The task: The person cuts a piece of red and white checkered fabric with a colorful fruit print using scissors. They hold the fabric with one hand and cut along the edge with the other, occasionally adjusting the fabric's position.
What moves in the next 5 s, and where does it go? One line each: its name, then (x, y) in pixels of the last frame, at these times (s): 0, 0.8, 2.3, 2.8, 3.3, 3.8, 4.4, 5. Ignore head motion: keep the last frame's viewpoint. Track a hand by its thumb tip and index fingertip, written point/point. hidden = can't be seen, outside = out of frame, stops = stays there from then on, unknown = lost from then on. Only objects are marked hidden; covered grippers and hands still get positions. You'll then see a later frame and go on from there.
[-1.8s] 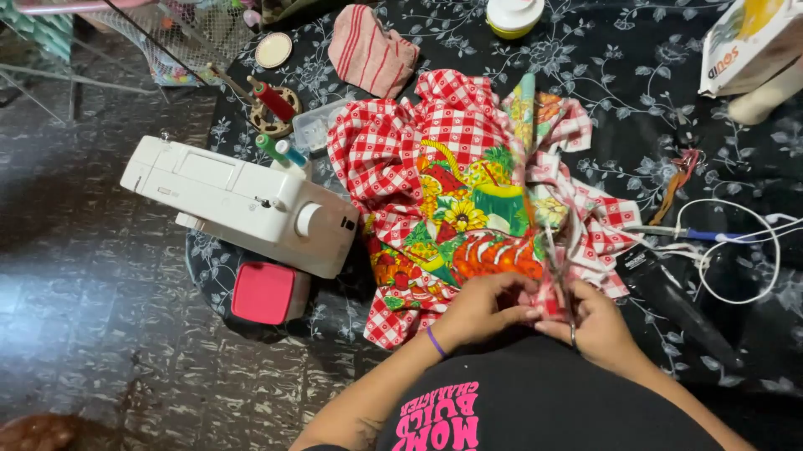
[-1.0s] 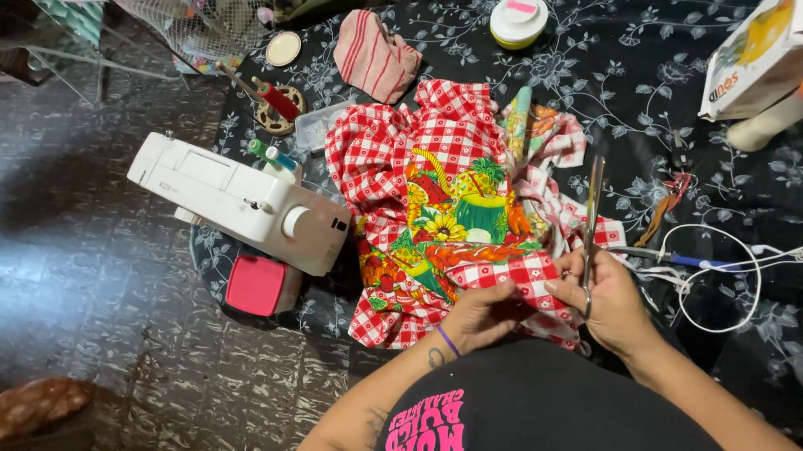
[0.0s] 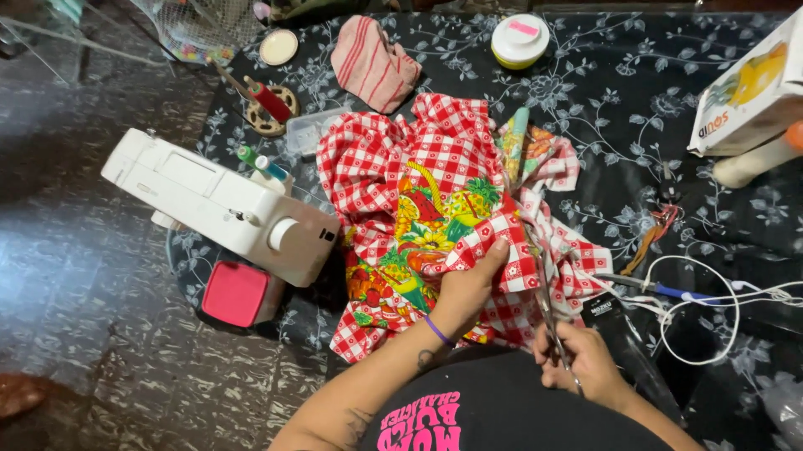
red checkered fruit-print fabric: (454, 223) (458, 222) (457, 223) (461, 222) (462, 225) (461, 226) (458, 231) (460, 240)
metal scissors: (551, 323) (557, 324) (558, 321) (558, 324) (557, 324) (556, 325) (570, 296) (545, 343)
left hand: (507, 245)/(492, 278) (522, 248)/(498, 285) (526, 256)/(520, 249) (536, 282)/(527, 269) (537, 283)/(530, 271) (537, 284)/(526, 265) (527, 312)/(524, 304) (506, 313)/(505, 317)
right hand: (538, 375)/(542, 353) (532, 375)/(551, 359) (534, 367)/(552, 363) (528, 359)/(546, 356) (528, 362)/(549, 358) (523, 355)/(549, 363) (529, 330)/(548, 330) (506, 379)/(527, 381)

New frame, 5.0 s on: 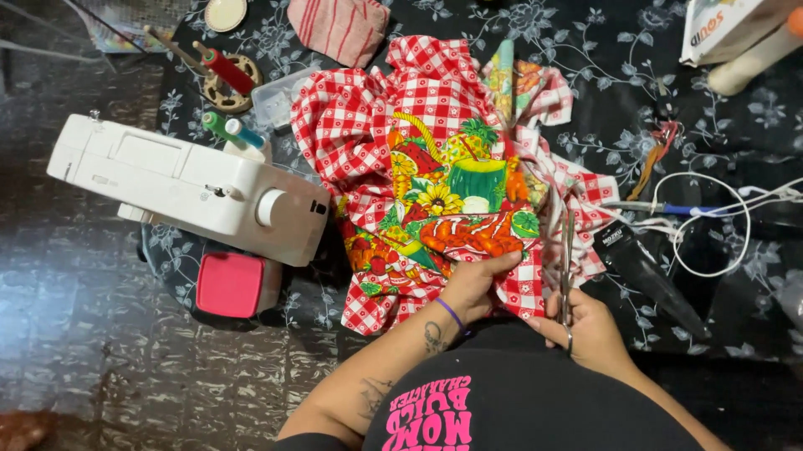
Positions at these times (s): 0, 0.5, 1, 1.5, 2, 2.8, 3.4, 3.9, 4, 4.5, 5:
metal scissors: (566, 278) (550, 309) (542, 308) (542, 310) (541, 309) (596, 284) (595, 220) (711, 181) (747, 195) (658, 234) (547, 303)
left hand: (521, 255)/(520, 260) (521, 261)/(515, 263) (521, 266)/(518, 266) (531, 265)/(522, 265) (529, 267)/(520, 260) (491, 233)/(486, 237) (385, 201)/(376, 190) (460, 279)/(475, 267) (444, 260)/(463, 257) (455, 259)/(477, 215) (512, 319)/(510, 313)
right hand: (531, 322)/(553, 320) (526, 338)/(536, 343) (516, 330)/(528, 339) (513, 336)/(523, 339) (510, 336)/(526, 337) (552, 302)/(569, 307) (576, 246)/(586, 252) (634, 210)/(660, 208) (665, 203)/(703, 203) (588, 282)/(608, 281) (525, 334)/(542, 337)

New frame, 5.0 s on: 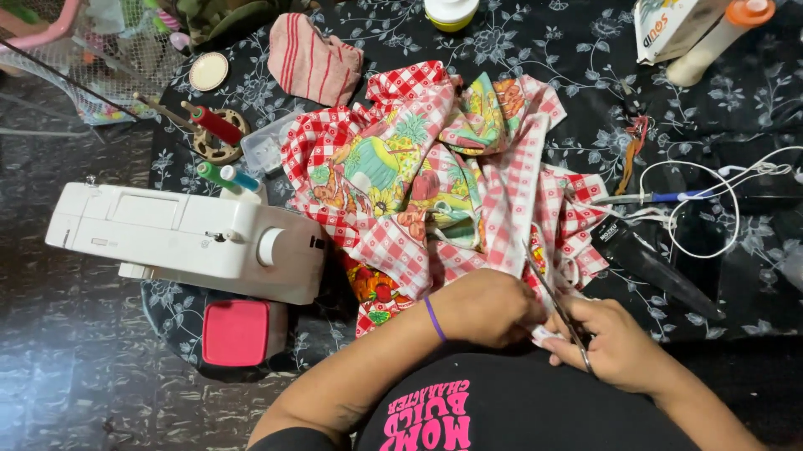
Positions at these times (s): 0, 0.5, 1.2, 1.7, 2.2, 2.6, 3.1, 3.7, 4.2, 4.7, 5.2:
red checkered fruit-print fabric: (449, 194) (448, 184) (439, 199) (440, 202) (444, 201) (454, 202) (469, 197) (463, 189) (449, 192) (443, 199) (444, 203)
metal scissors: (558, 308) (609, 306) (567, 174) (585, 136) (579, 184) (606, 191) (654, 203) (619, 155) (496, 230) (561, 250) (561, 177)
left hand: (526, 329)/(523, 323) (445, 219)/(429, 226) (550, 361)/(557, 358) (531, 347)/(539, 340) (488, 287)/(501, 267) (522, 235)/(495, 254) (520, 220)/(523, 204) (513, 204)/(504, 213) (465, 220)/(470, 232) (481, 249)/(482, 246) (540, 313)/(534, 307)
right hand: (542, 343)/(559, 343) (586, 342)/(617, 339) (528, 206)/(546, 198) (567, 176)/(583, 178) (563, 228)/(583, 226) (543, 332)/(556, 320) (603, 254)/(620, 226) (555, 216)/(592, 200) (500, 245)/(502, 234) (522, 262)/(540, 260) (507, 195)/(532, 195)

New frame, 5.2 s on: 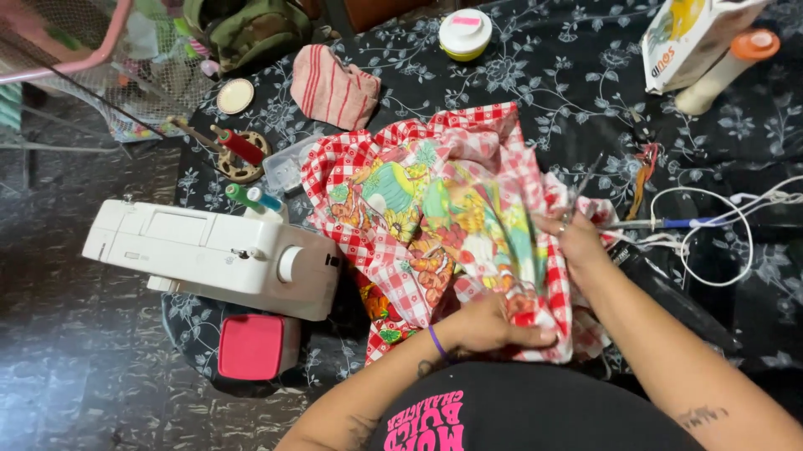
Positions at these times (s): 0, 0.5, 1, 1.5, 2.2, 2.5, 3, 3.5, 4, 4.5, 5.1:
red checkered fruit-print fabric: (458, 225) (429, 200) (441, 206) (453, 208) (450, 206) (447, 203) (447, 205) (446, 204) (446, 204) (447, 204) (449, 211)
metal scissors: (572, 203) (505, 97) (563, 295) (571, 325) (563, 322) stops
left hand: (552, 337)/(547, 330) (483, 249)/(495, 261) (515, 235)/(517, 225) (533, 257)/(525, 247) (532, 264)/(525, 249) (533, 264)/(527, 251) (532, 264)/(527, 248) (530, 263)/(525, 245) (530, 265)/(524, 245) (527, 265)/(523, 248) (532, 290)/(527, 272)
right hand: (520, 219)/(544, 220) (466, 146)/(505, 102) (561, 329)/(546, 318) (557, 353)/(542, 328) (540, 354)/(539, 330) (538, 352)/(544, 337) (537, 351)/(546, 343) (535, 351)/(546, 345) (534, 352)/(546, 349) (542, 364)/(544, 351) (544, 340)/(540, 334)

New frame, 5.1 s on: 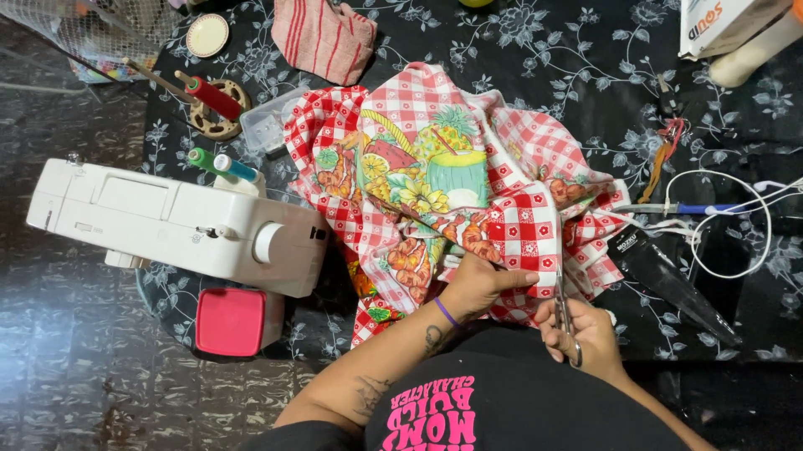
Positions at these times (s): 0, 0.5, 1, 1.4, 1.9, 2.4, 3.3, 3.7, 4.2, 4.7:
metal scissors: (565, 313) (565, 311) (563, 309) (560, 307) (561, 310) (562, 299) (560, 291) (558, 293) (555, 298) (556, 289)
left hand: (535, 278)/(530, 257) (538, 280)/(535, 262) (538, 279)/(533, 263) (538, 280)/(534, 262) (537, 280)/(532, 263) (536, 304)/(539, 288) (540, 308)/(543, 295) (538, 311)/(541, 295) (535, 312)/(537, 297) (529, 324)/(532, 293)
right hand: (543, 331)/(538, 322) (538, 327)/(539, 321) (532, 325)/(541, 326) (529, 326)/(541, 328) (531, 328)/(540, 332) (547, 316)/(537, 321) (536, 310)/(537, 321) (533, 315)/(535, 322) (527, 320)/(531, 326) (541, 309)/(537, 317)

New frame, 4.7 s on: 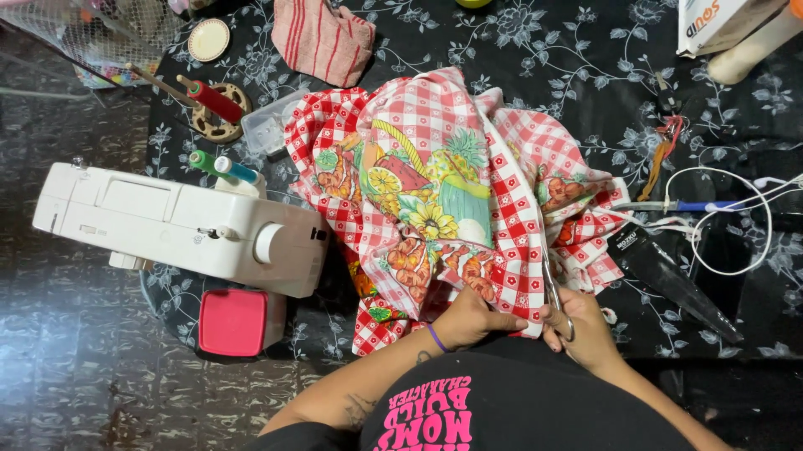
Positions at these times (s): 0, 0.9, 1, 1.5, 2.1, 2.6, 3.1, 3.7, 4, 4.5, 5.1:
metal scissors: (555, 288) (550, 279) (550, 280) (551, 278) (550, 256) (547, 247) (546, 245) (548, 244) (548, 242) (545, 223) (542, 222)
left hand: (528, 323)/(530, 292) (522, 329)/(525, 292) (523, 329)/(526, 292) (522, 332)/(523, 295) (520, 334)/(523, 301) stops
right hand: (539, 308)/(536, 316) (528, 300)/(538, 306) (529, 302)/(539, 307) (531, 303)/(539, 306) (542, 282)/(542, 291) (534, 271)/(539, 277) (534, 275)/(540, 279) (534, 277)/(543, 280) (537, 274)/(544, 277) (538, 248)/(543, 256) (534, 249)/(541, 255)

